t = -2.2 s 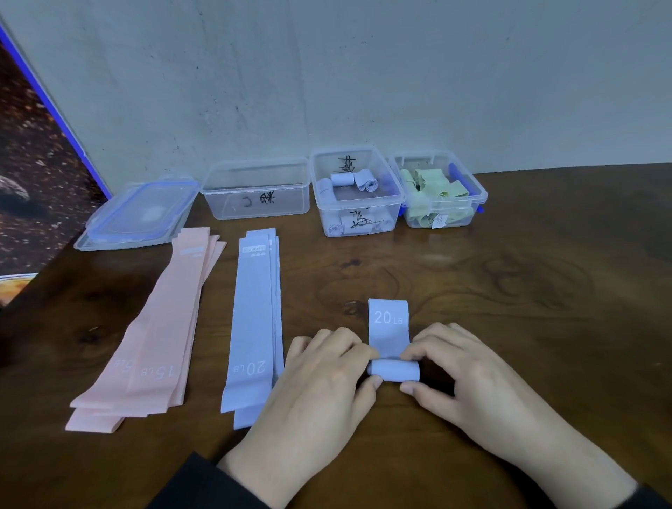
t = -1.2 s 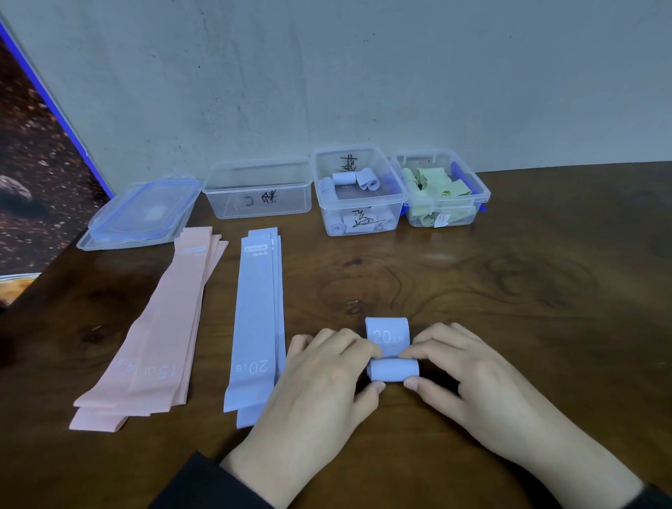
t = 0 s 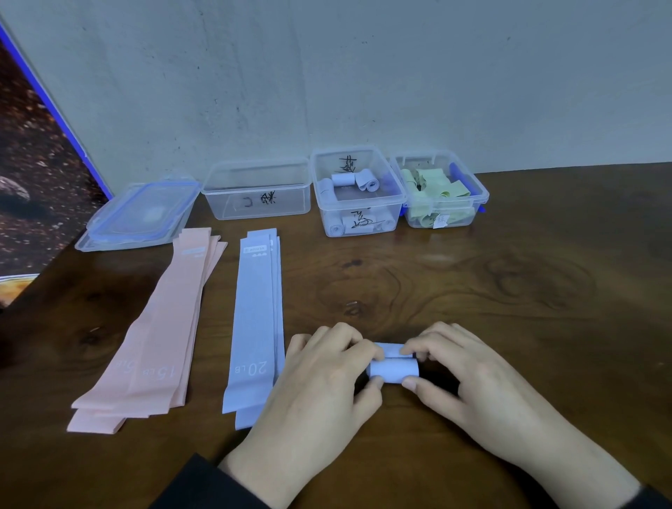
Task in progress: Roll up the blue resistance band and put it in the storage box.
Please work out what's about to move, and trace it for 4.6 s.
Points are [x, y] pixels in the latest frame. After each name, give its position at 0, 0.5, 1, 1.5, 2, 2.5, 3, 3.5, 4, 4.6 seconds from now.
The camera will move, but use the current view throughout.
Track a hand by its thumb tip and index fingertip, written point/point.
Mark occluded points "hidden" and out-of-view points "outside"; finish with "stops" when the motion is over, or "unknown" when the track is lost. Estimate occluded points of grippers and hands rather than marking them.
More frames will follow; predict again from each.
blue resistance band: [394, 366] [394, 358] [394, 343] [399, 317] [362, 252] [347, 206] [338, 145] [367, 185] [364, 195] [370, 196]
left hand: [379, 374]/[381, 360] [380, 362]/[385, 352] [387, 358]/[386, 330] [382, 317]/[396, 299] [350, 236]/[365, 262] [346, 198]/[354, 216] [329, 145]/[347, 179] [342, 190]/[329, 207] stops
right hand: [407, 384]/[400, 366] [405, 363]/[396, 354] [398, 354]/[391, 340] [411, 319]/[402, 339] [405, 260]/[379, 229] [362, 217]/[345, 195] [352, 158]/[354, 151] [369, 183]/[376, 180] [370, 187]/[366, 185] [365, 177]/[365, 171]

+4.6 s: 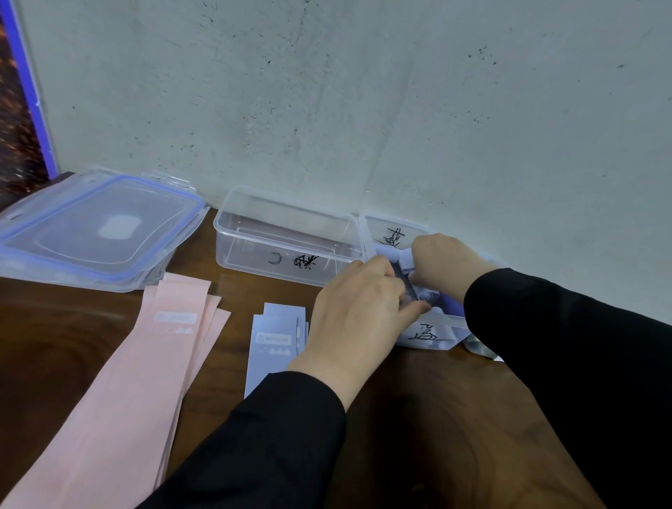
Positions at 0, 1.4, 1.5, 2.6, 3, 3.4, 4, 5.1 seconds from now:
blue resistance band: [272, 352] [269, 452] [267, 436] [341, 508] [490, 507] outside outside outside
left hand: [429, 302]/[397, 308] [305, 435]/[289, 380] [299, 463]/[275, 417] outside/[490, 499] outside outside outside outside
right hand: [419, 264]/[425, 259] outside/[321, 416] outside/[310, 431] [491, 476]/[470, 418] [658, 453]/[645, 408] outside/[536, 470] [515, 470]/[503, 429] outside

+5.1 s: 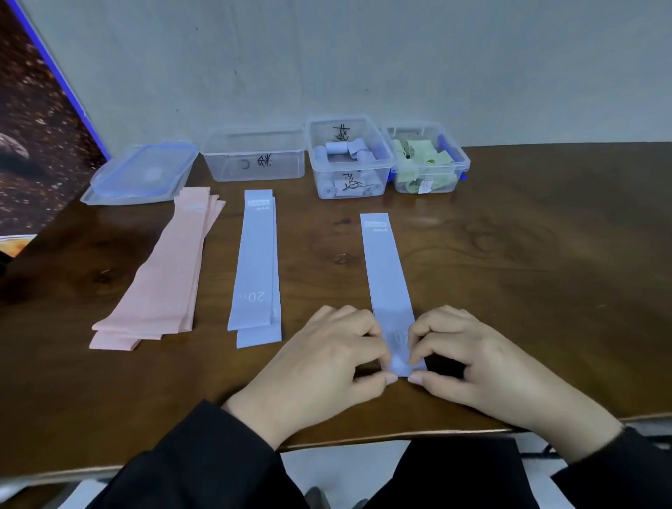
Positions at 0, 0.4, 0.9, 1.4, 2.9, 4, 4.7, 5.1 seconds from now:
left hand: [393, 373]/[386, 369] [387, 363]/[384, 370] [387, 357]/[386, 361] [389, 346]/[385, 354] [396, 327]/[385, 332] [387, 319]/[386, 313] stops
right hand: [411, 375]/[413, 371] [409, 362]/[412, 365] [409, 366]/[406, 367] [407, 353]/[405, 357] [405, 332]/[402, 334] [408, 320]/[397, 319] stops

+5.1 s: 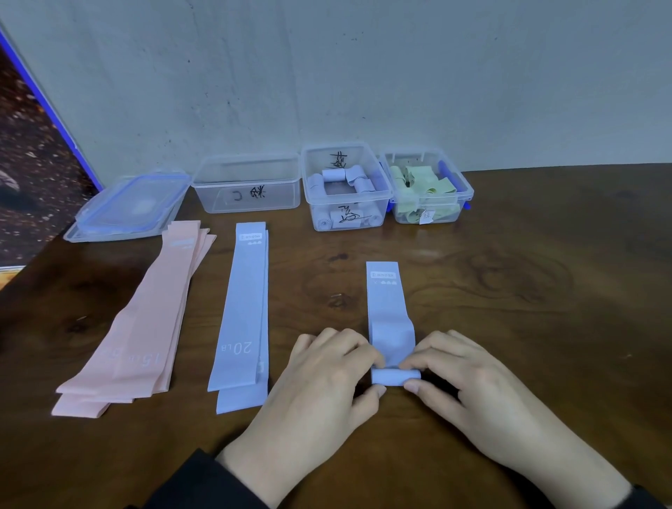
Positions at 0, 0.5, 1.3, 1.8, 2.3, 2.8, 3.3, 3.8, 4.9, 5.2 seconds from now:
blue resistance band: [392, 340] [391, 343] [391, 350] [393, 351] [393, 356] [392, 357] [393, 359] [392, 362] [392, 366] [392, 360]
left hand: [384, 382]/[384, 368] [385, 382]/[382, 365] [384, 382]/[381, 361] [382, 380]/[380, 361] [384, 380]/[383, 363] [384, 382]/[381, 357] [380, 380]/[381, 359] [383, 381]/[381, 361] [382, 376]/[380, 357] [382, 369]/[383, 350]
right hand: [408, 382]/[400, 377] [407, 384]/[398, 376] [408, 386]/[401, 376] [408, 380]/[401, 370] [407, 390]/[404, 372] [406, 387]/[402, 375] [409, 382]/[399, 369] [407, 388]/[401, 366] [407, 382]/[401, 367] [408, 368]/[398, 355]

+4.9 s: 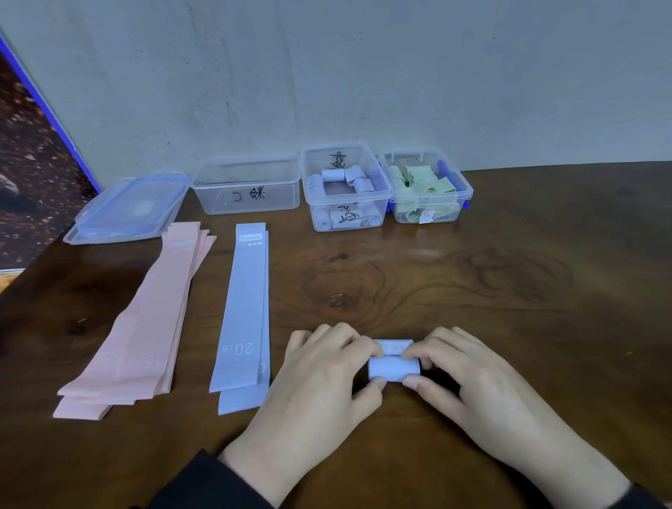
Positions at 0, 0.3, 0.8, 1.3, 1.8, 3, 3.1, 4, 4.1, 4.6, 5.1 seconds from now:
blue resistance band: [394, 365] [393, 359] [390, 341] [391, 303] [400, 309] [343, 265] [340, 246] [337, 176] [337, 179] stops
left hand: [383, 376]/[381, 356] [383, 369]/[384, 350] [386, 350]/[387, 326] [390, 308]/[391, 269] [391, 309]/[408, 280] [330, 254]/[340, 267] [324, 237]/[334, 250] [308, 189]/[313, 188] stops
right hand: [409, 382]/[402, 367] [409, 367]/[399, 355] [397, 340]/[390, 338] [389, 324]/[387, 302] [396, 318]/[394, 308] [351, 282]/[339, 252] [348, 264]/[335, 235] [334, 176]/[342, 174] stops

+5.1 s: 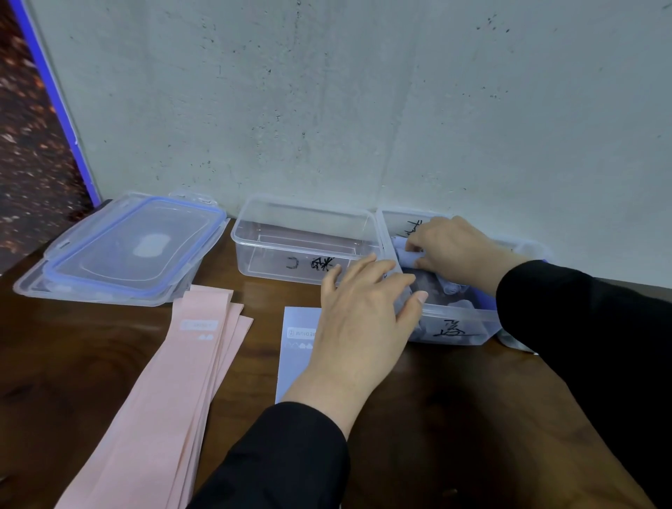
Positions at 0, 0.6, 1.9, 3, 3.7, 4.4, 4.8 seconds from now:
blue resistance band: [295, 352] [295, 352] [315, 466] [514, 484] outside [472, 497] outside
left hand: [417, 291]/[409, 281] [410, 279]/[406, 274] [306, 484]/[332, 431] outside outside/[511, 504] outside outside
right hand: [414, 256]/[416, 252] [428, 231]/[428, 234] outside/[353, 443] [666, 502]/outside outside/[551, 501] [526, 508]/[508, 445] outside

